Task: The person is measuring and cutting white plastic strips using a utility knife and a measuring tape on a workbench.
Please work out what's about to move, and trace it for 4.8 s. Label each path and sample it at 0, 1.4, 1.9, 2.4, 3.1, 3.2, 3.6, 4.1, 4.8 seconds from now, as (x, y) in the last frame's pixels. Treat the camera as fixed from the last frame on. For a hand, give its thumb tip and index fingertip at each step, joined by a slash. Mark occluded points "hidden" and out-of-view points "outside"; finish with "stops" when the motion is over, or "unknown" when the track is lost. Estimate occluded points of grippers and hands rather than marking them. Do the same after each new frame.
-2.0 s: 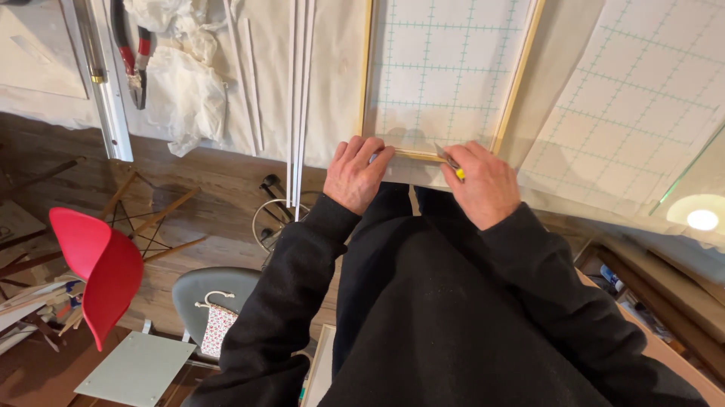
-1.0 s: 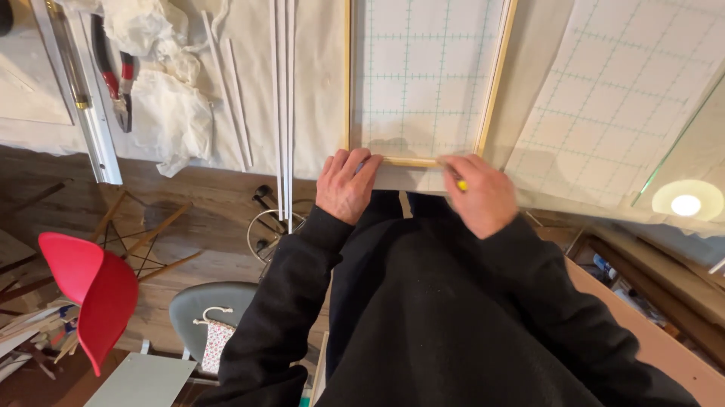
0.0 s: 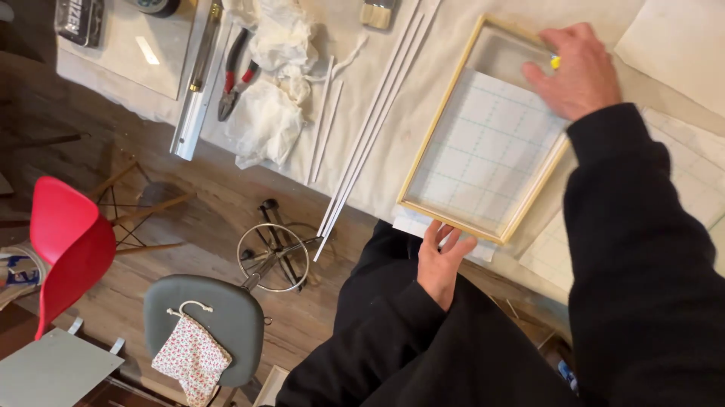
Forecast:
yellow and black utility knife: (555, 60) (467, 324) (443, 307) (447, 302) (463, 283) (468, 285) (506, 284) (560, 298) (575, 319)
light wooden picture frame: (496, 130) (507, 150) (514, 148) (489, 151) stops
white plastic strip: (319, 120) (319, 120) (319, 120) (319, 120) (315, 110) (315, 104) (331, 206) (468, 255) (464, 267)
left hand: (471, 240)/(444, 215) (514, 83)/(523, 46) unknown
right hand: (530, 71)/(547, 40) (484, 270)/(473, 249) (458, 256)/(450, 231) (445, 262)/(447, 236) (437, 264)/(439, 252) (440, 265)/(443, 253) (478, 262)/(483, 250) (538, 270)/(539, 262) (550, 295)/(551, 295)

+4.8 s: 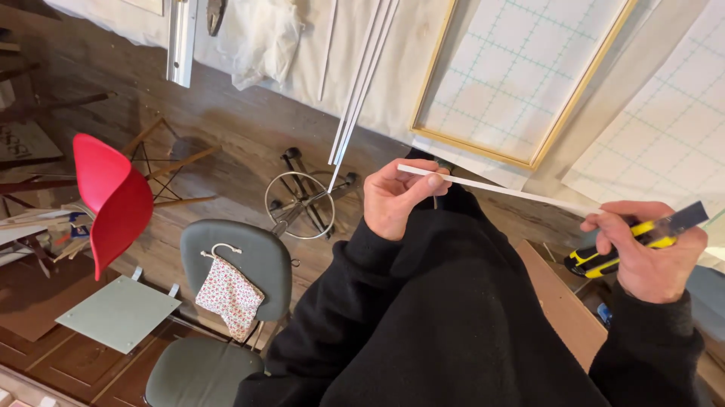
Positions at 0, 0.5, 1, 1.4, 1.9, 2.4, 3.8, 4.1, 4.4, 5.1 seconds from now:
yellow and black utility knife: (634, 240) (640, 246) (654, 244) (654, 244) (623, 258) (626, 278) (602, 214) (586, 206) (582, 204) (571, 199)
white plastic strip: (498, 189) (503, 191) (516, 191) (531, 204) (541, 184) (531, 179) (501, 158) (491, 156) (491, 154) (509, 162)
left hand: (433, 178)/(434, 166) (430, 178)/(430, 163) (421, 173)/(412, 145) (539, 213)/(556, 188) (544, 177)/(546, 161) (528, 167)/(530, 155) (478, 181)/(471, 160) (463, 173)/(470, 149) (461, 172)/(468, 147) (512, 175)/(529, 162)
right hand: (603, 215)/(605, 216) (606, 220)/(612, 215) (614, 218)/(620, 213) (606, 219)/(617, 209) (565, 241)/(581, 224) (567, 259)/(579, 248) (573, 188)/(576, 184) (560, 182)/(562, 178) (557, 181)/(560, 175) (549, 182)/(554, 173)

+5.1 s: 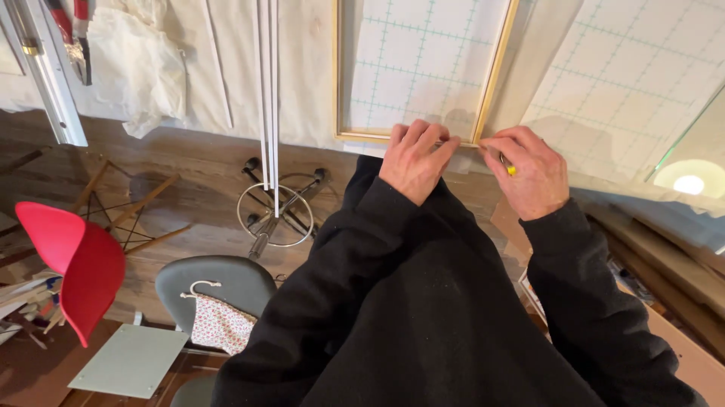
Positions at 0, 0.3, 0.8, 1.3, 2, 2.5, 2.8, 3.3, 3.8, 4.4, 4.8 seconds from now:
yellow and black utility knife: (509, 166) (522, 173) (493, 251) (504, 239) (511, 251) (468, 225) (472, 230) (467, 226) (465, 223) stops
white plastic strip: (436, 144) (429, 143) (416, 142) (416, 145) (413, 147) stops
right hand: (483, 154)/(485, 143) (494, 163)/(500, 147) (483, 264)/(484, 242) (514, 248)/(519, 230) (476, 240)/(505, 217) (449, 216)/(456, 194) (453, 217)/(461, 199) (451, 217)/(456, 200) (448, 214)/(453, 195) stops

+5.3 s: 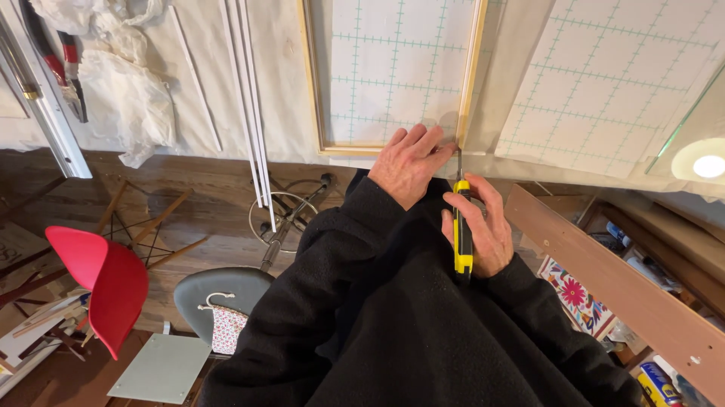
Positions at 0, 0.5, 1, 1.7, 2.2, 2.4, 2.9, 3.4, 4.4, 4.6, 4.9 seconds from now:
yellow and black utility knife: (462, 223) (460, 222) (462, 223) (504, 235) (565, 286) (589, 280) (526, 300) (489, 281) (456, 220) stops
white plastic strip: (402, 151) (401, 151) (402, 152) (404, 152) (428, 171) (425, 182) (402, 172) stops
left hand: (431, 166)/(449, 147) (430, 165)/(450, 147) (429, 167)/(449, 147) (430, 164)/(449, 146) (447, 182)/(465, 162) (448, 193)/(465, 173) (425, 185)/(438, 174) (426, 187)/(441, 175) (429, 189)/(449, 174) stops
right hand: (445, 212)/(450, 194) (444, 213)/(449, 194) (446, 212)/(450, 196) (457, 245)/(506, 202) (554, 369)/(563, 224) (556, 341)/(588, 246) (510, 362)/(526, 264) (480, 298)/(501, 261) (449, 229)/(464, 202) stops

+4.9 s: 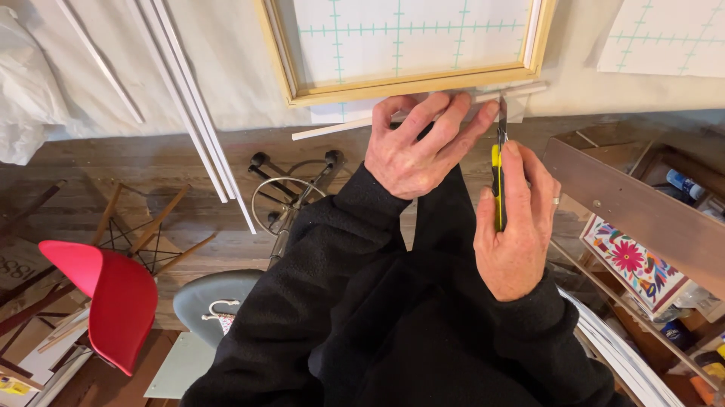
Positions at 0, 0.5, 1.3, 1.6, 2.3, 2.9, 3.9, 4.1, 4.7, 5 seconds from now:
yellow and black utility knife: (498, 175) (495, 165) (499, 155) (501, 149) (495, 147) (496, 158) (571, 155) (551, 219) (275, 341) (275, 350)
white plastic strip: (419, 111) (421, 112) (419, 109) (421, 103) (419, 107) (422, 114) (427, 170) (361, 237) (229, 351) (203, 390)
left hand: (458, 136)/(490, 101) (456, 133)/(484, 97) (462, 134)/(489, 97) (460, 130)/(491, 92) (459, 125)/(489, 89) (462, 130)/(489, 93) (460, 184)/(480, 156) (425, 248)/(433, 231) (233, 364)/(222, 353) (195, 398)/(186, 389)
right hand: (489, 193)/(511, 145) (482, 189)/(510, 139) (479, 175)/(524, 130) (483, 171)/(518, 139) (481, 165)/(515, 138) (481, 166)/(512, 139) (537, 146)/(565, 123) (495, 203)/(524, 184) (265, 351)/(262, 340) (275, 357)/(265, 344)

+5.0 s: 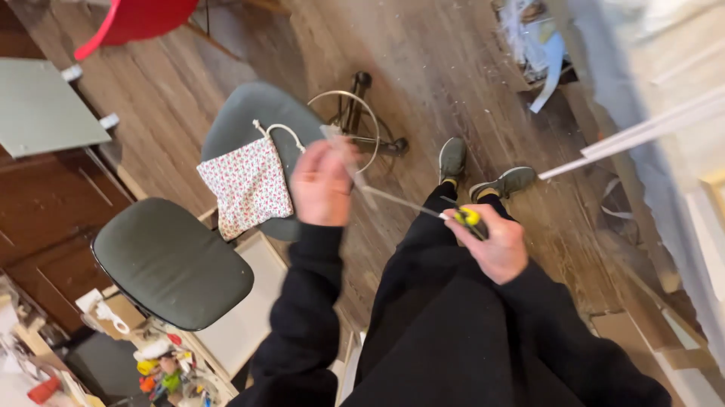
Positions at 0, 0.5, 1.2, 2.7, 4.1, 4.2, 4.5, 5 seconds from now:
yellow and black utility knife: (470, 220) (479, 176) (510, 167) outside outside outside outside outside
white plastic strip: (347, 164) (215, 193) (328, 226) outside outside outside outside outside
left hand: (334, 160)/(332, 144) (204, 193)/(197, 192) (313, 221)/(310, 210) outside outside outside outside outside
right hand: (455, 222)/(468, 208) (476, 183)/(480, 171) (512, 177)/(515, 155) outside outside outside outside outside

